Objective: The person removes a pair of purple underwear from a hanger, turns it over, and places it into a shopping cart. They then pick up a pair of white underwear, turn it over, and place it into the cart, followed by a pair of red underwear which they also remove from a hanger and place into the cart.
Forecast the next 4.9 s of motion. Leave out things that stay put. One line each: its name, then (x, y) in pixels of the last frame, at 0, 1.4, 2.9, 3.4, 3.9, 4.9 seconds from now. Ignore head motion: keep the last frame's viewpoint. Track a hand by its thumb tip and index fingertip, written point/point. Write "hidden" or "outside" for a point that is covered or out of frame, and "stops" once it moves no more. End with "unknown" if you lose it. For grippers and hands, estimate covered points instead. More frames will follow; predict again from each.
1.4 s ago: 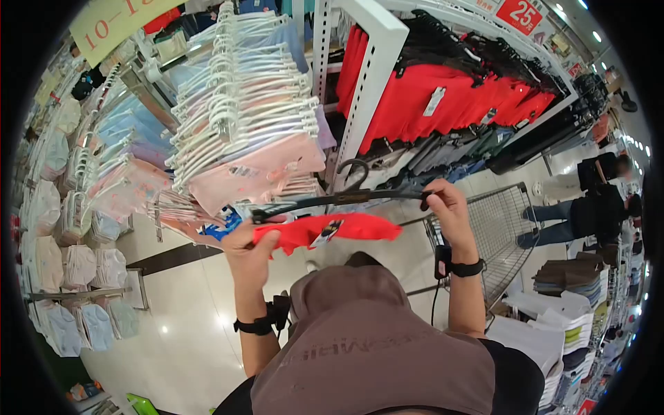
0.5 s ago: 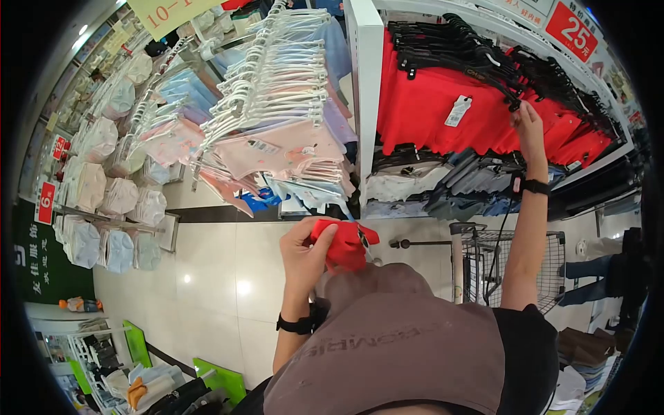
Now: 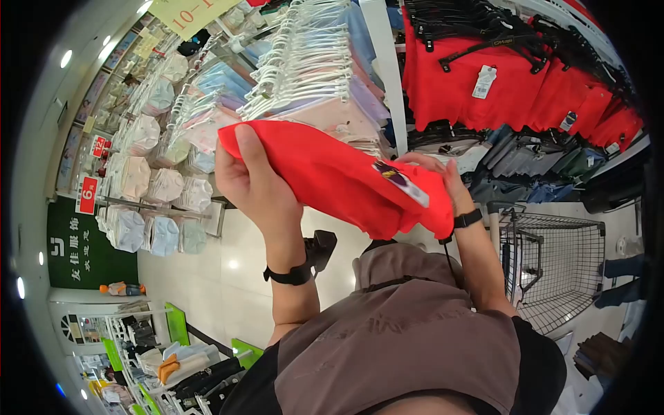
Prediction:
red underwear: (342, 182) (399, 155) (386, 194) (422, 213) (435, 207) (392, 195)
left hand: (244, 129)/(265, 132) (224, 125)/(237, 128) (428, 133)/(412, 150) (489, 136)/(465, 160) (502, 124)/(485, 147) (395, 133)/(398, 131)
right hand: (449, 158)/(401, 158) (558, 128)/(559, 135) (438, 210)/(429, 222) (455, 253)/(432, 262) (526, 230)/(501, 232) (335, 274)/(331, 255)

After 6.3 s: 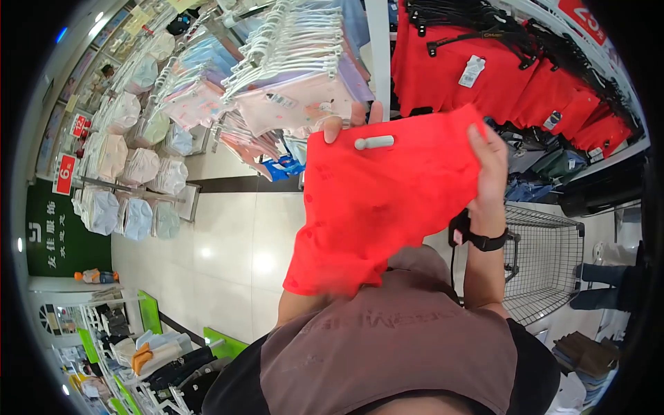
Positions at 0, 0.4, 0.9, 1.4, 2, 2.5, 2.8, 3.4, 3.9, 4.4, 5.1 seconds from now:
red underwear: (379, 192) (376, 201) (376, 179) (302, 193) (335, 106) (463, 118) (443, 167) (375, 160) (357, 148) (439, 151) (558, 252)
black clip hanger: (490, 34) (490, 34) (490, 34) (490, 34) (490, 34) (490, 34) (490, 34) (476, 20) (487, 35) stops
left hand: (292, 145)/(315, 145) (313, 166)/(322, 148) (329, 170)/(358, 169) (253, 159)/(268, 153) (181, 93)/(206, 105) (287, 22)/(294, 36) (390, 105)/(388, 100) (378, 165)/(384, 154) (356, 140)/(358, 138) (434, 121)/(438, 121) (476, 168)/(472, 177)
right hand: (479, 126)/(466, 115) (481, 118)/(469, 110) (342, 216)/(342, 187) (356, 151)/(326, 166) (471, 60)/(481, 63) (572, 108)/(578, 114) (504, 201)/(506, 196) (505, 42)/(512, 26) (503, 45)/(514, 22) (460, 196)/(459, 189) (577, 266)/(575, 271)

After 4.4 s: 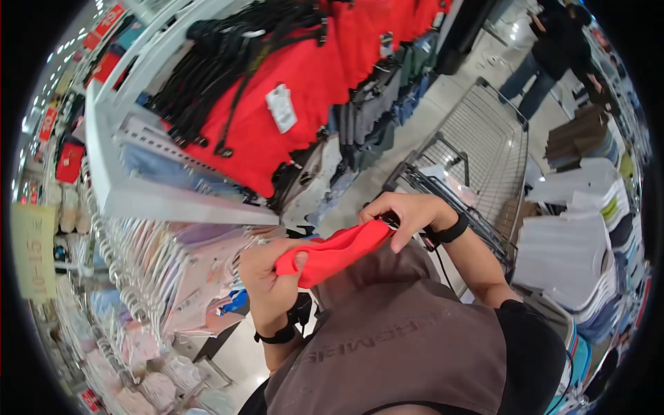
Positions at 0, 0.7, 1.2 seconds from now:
red underwear: (334, 252) (500, 162) (451, 181)
left hand: (306, 252)/(308, 244) (369, 179)/(372, 187) (328, 302)/(327, 305)
right hand: (387, 255)/(379, 238) (527, 155)/(528, 158) (450, 169)/(453, 170)

